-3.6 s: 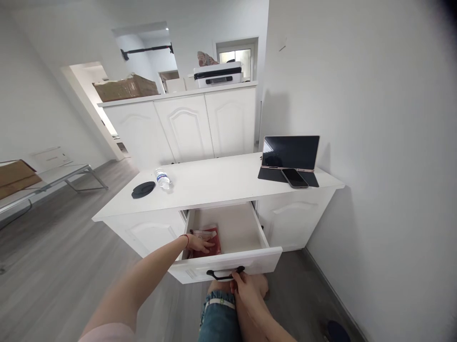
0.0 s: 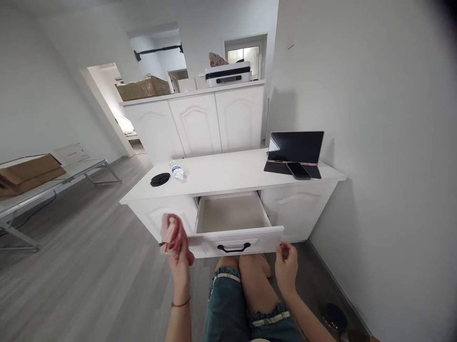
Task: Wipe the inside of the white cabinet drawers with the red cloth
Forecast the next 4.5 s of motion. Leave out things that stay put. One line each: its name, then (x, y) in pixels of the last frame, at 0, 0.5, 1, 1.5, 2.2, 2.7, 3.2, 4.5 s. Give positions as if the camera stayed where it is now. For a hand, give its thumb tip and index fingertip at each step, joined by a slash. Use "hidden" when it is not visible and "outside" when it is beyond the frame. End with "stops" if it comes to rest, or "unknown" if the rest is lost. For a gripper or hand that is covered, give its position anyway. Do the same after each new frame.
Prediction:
red patterned cloth: (175, 237) (198, 235) (234, 230) (260, 224) (237, 229) (198, 235) (212, 244) (255, 226)
white drawer with black handle: (233, 232) (233, 231) (232, 226) (231, 222) stops
left hand: (186, 238)/(177, 226) (220, 240)/(214, 228) (252, 243)/(251, 224) (270, 240)/(277, 225) (238, 247)/(247, 237) (208, 249)/(212, 237) (217, 239)/(221, 233) (235, 226)/(244, 220)
right hand: (278, 245)/(281, 241) (280, 231)/(277, 226) (288, 226)/(276, 224) (286, 216)/(273, 219) (284, 217)/(274, 219) stops

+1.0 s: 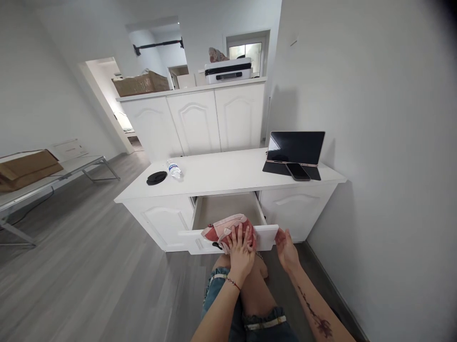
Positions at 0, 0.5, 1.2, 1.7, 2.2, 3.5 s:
red patterned cloth: (230, 231) (257, 225) (233, 230) (194, 235) (207, 245) (252, 228)
left hand: (249, 244)/(248, 226) (267, 243)/(275, 228) (233, 249)/(243, 239) (203, 249)/(208, 238) (213, 240)/(218, 234) (232, 227)/(241, 221)
right hand: (286, 228)/(274, 226) (284, 219)/(270, 221) (281, 219)/(271, 221) stops

